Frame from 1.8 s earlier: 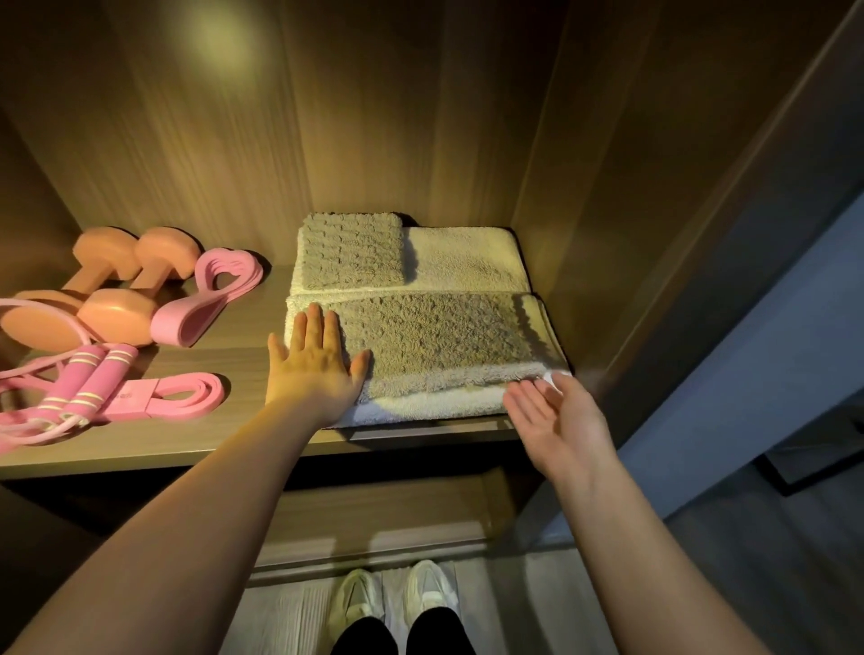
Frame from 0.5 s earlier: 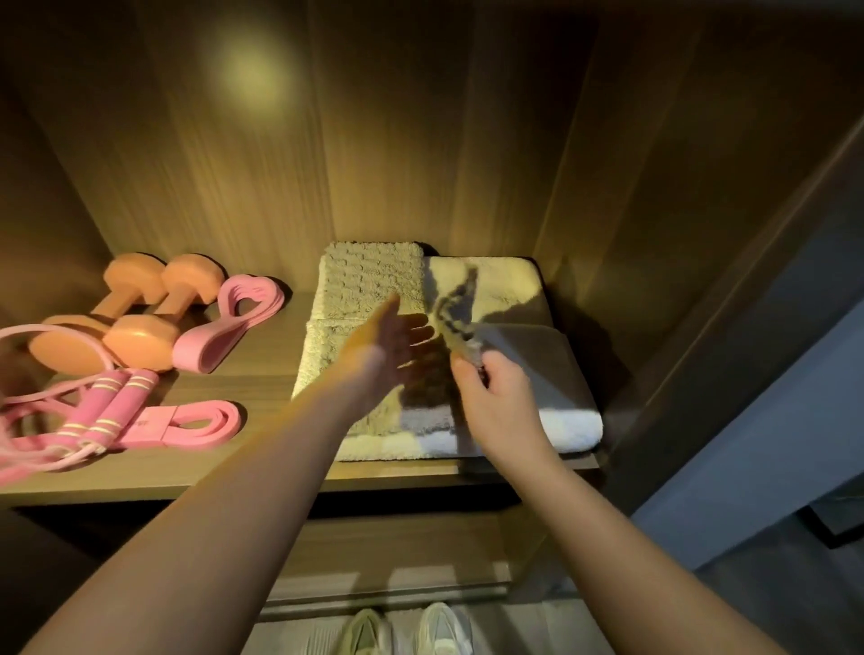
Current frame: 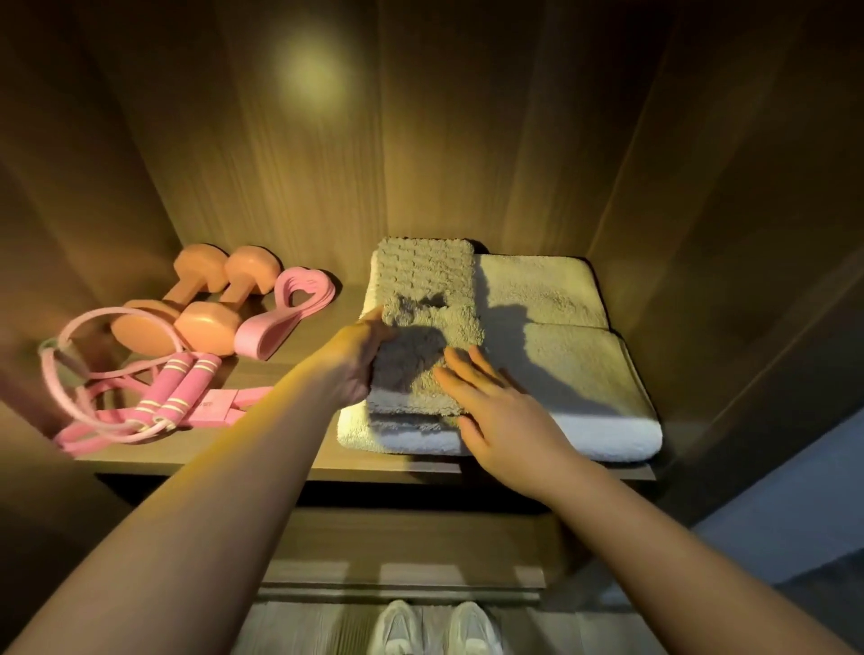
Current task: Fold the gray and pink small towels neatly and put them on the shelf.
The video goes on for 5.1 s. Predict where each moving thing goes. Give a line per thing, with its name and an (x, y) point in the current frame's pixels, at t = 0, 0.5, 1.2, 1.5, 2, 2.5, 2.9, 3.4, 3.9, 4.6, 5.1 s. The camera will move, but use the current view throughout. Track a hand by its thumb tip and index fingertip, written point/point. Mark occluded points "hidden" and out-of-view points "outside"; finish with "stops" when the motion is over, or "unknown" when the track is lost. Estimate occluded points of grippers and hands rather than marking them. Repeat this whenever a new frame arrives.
gray textured small towel: (423, 362) (420, 367) (432, 371) (436, 360) outside hidden outside outside outside outside outside
left hand: (395, 335)/(387, 318) (393, 354)/(371, 365) (394, 329)/(392, 342) (388, 336)/(385, 321) outside/(512, 653) unknown
right hand: (458, 411)/(433, 356) (462, 418)/(431, 380) (483, 424)/(433, 381) (472, 435)/(437, 387) outside unknown

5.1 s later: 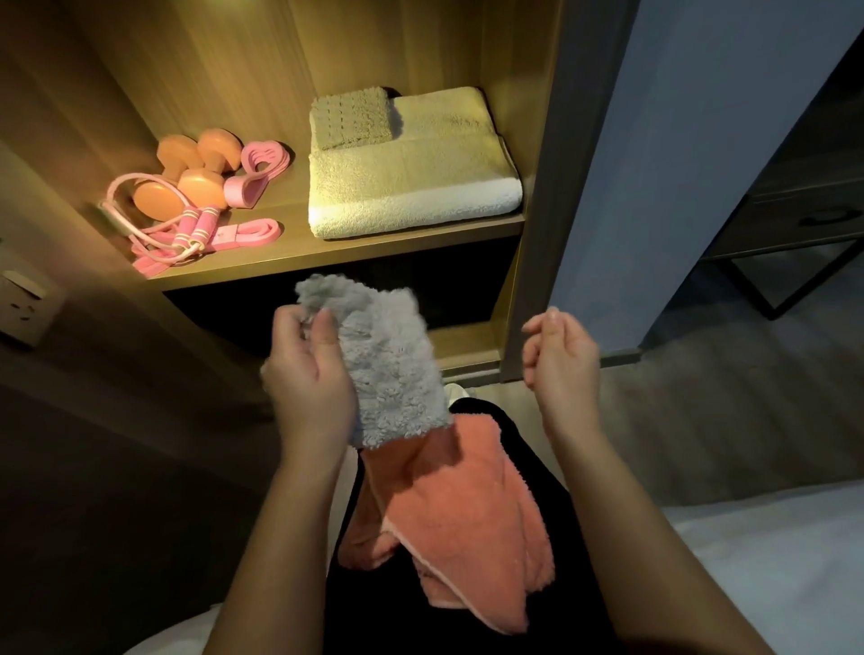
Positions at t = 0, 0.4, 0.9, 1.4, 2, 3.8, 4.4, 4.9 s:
gray textured small towel: (382, 362) (415, 373) (418, 362) (414, 365) (392, 336) (343, 94) (341, 104) (346, 115)
left hand: (322, 308)/(327, 329) (373, 311)/(375, 331) (364, 312)/(372, 336) (363, 314)/(364, 325) (335, 296)/(334, 319) (313, 95)/(308, 83) (316, 118)/(303, 114) (343, 121)/(332, 104)
right hand: (553, 310)/(522, 332) (457, 314)/(427, 351) (471, 296)/(447, 314) (447, 314)/(448, 304) (448, 305)/(445, 330) (372, 78)/(384, 69) (368, 92)/(371, 66) (358, 122)/(361, 100)

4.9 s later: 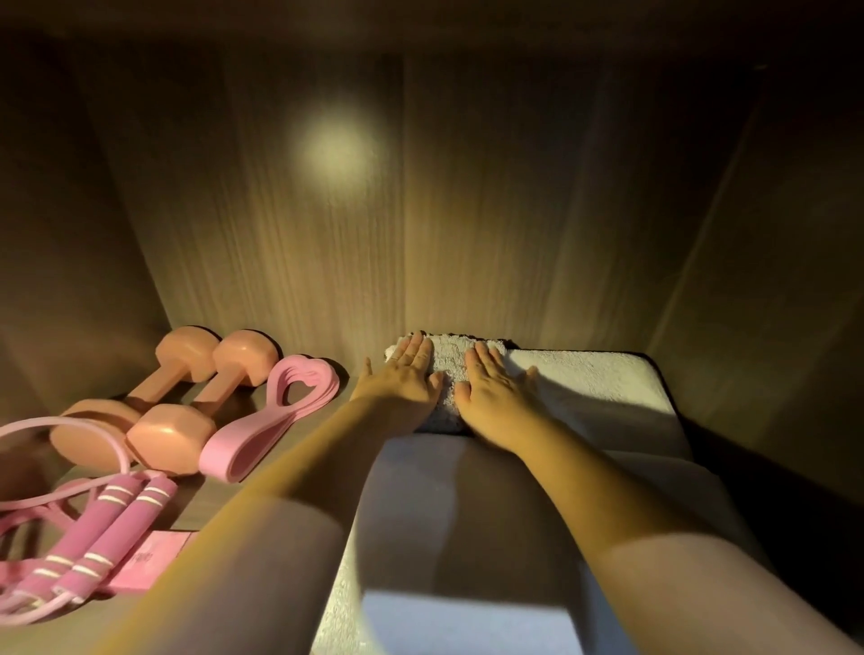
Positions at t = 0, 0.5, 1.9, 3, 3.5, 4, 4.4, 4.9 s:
gray textured small towel: (448, 375) (450, 366) (469, 463) stops

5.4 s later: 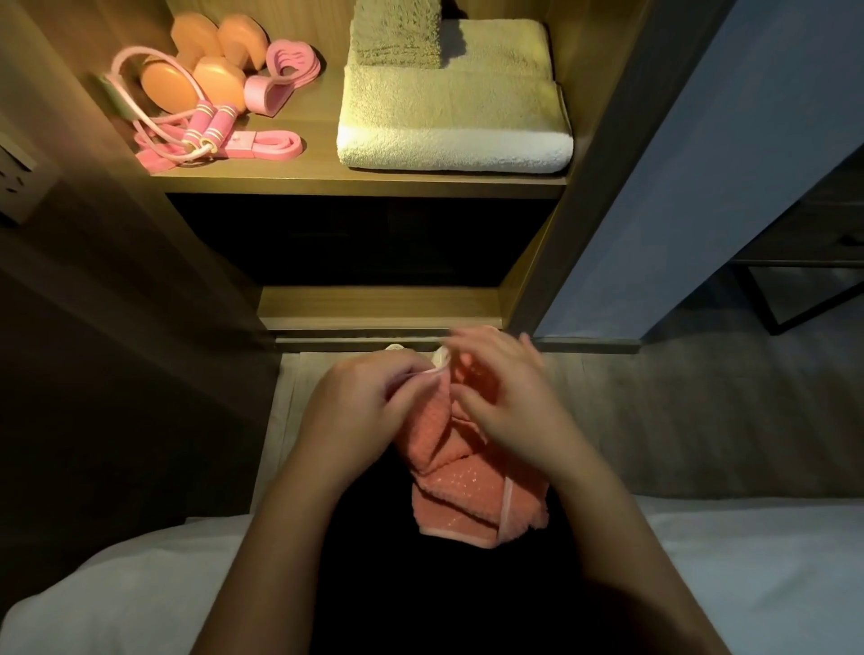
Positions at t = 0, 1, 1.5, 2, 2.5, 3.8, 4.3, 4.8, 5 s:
pink small towel: (470, 459) (469, 430) (491, 342) (505, 172) outside (467, 195) (482, 480) (450, 468) (448, 475)
left hand: (438, 373)/(442, 377) (426, 309)/(430, 316) (461, 131)/(449, 157) outside outside unknown
right hand: (451, 386)/(435, 339) (455, 335)/(448, 326) (527, 57)/(521, 90) outside unknown

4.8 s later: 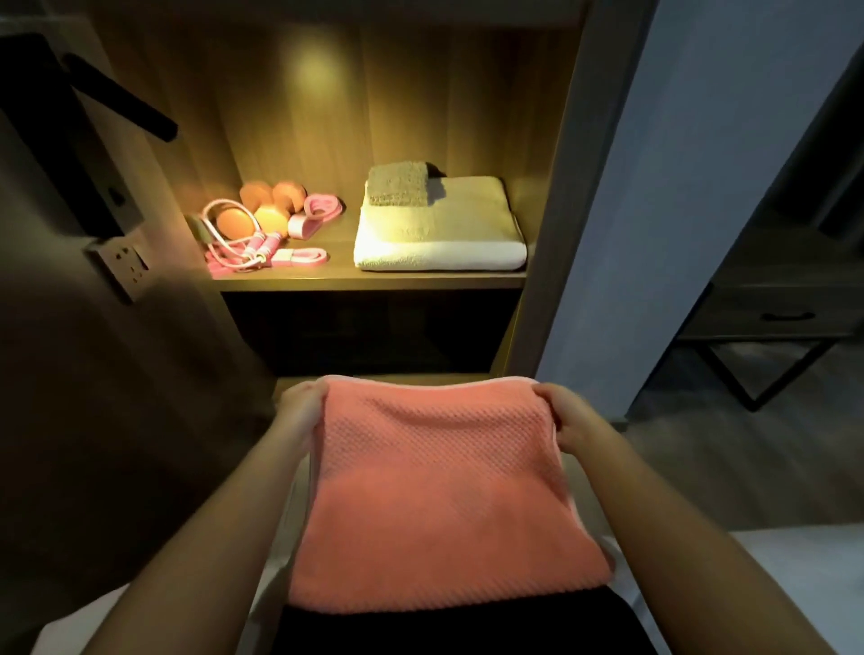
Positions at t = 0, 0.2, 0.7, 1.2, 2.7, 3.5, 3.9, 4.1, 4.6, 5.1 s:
pink small towel: (443, 493) (442, 510) (440, 520) (435, 516) (438, 522) (439, 483) (433, 371) (433, 285) (422, 285) (422, 261)
left hand: (337, 392)/(341, 391) (338, 411)/(344, 414) (350, 423)/(359, 431) (363, 422)/(366, 424) (354, 412)/(356, 417) (344, 375)/(348, 370) (326, 239)/(332, 244) (310, 196)/(314, 191) (300, 196)/(311, 209) (317, 176)/(317, 192)
right hand: (529, 393)/(522, 397) (518, 412)/(513, 417) (503, 420)/(498, 425) (501, 421)/(505, 426) (510, 419)/(510, 430) (534, 371)/(528, 363) (546, 256)/(535, 256) (568, 210)/(559, 203) (556, 219)/(553, 228) (544, 198)/(542, 207)

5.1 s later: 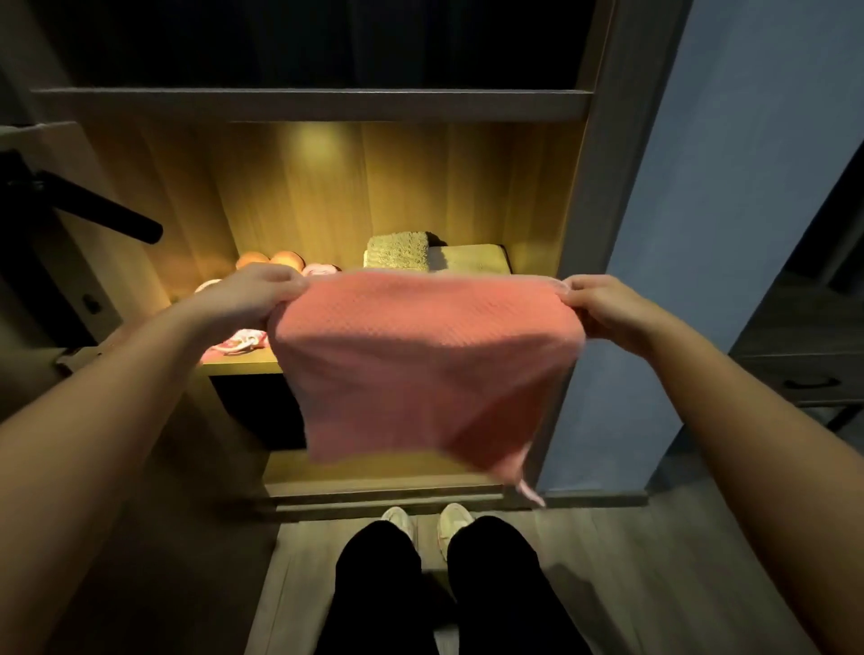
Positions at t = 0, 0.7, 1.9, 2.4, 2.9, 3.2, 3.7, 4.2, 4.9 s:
pink small towel: (425, 367) (420, 386) (428, 355) (443, 570) (444, 642) (441, 596) (441, 595) (442, 595) (440, 620)
left hand: (311, 280)/(311, 297) (297, 272)/(299, 294) (307, 309)/(305, 304) (309, 582)/(302, 551) (302, 583)/(316, 581) (317, 536)/(326, 542) (335, 549)/(331, 560) (324, 531)/(323, 545) (307, 600)/(300, 626)
right hand: (555, 295)/(553, 305) (547, 279)/(542, 294) (554, 297)/(547, 301) (601, 538)/(599, 540) (581, 572)/(566, 575) (555, 519)/(544, 530) (540, 536)/(538, 552) (536, 544)/(542, 540) (569, 580)/(580, 596)

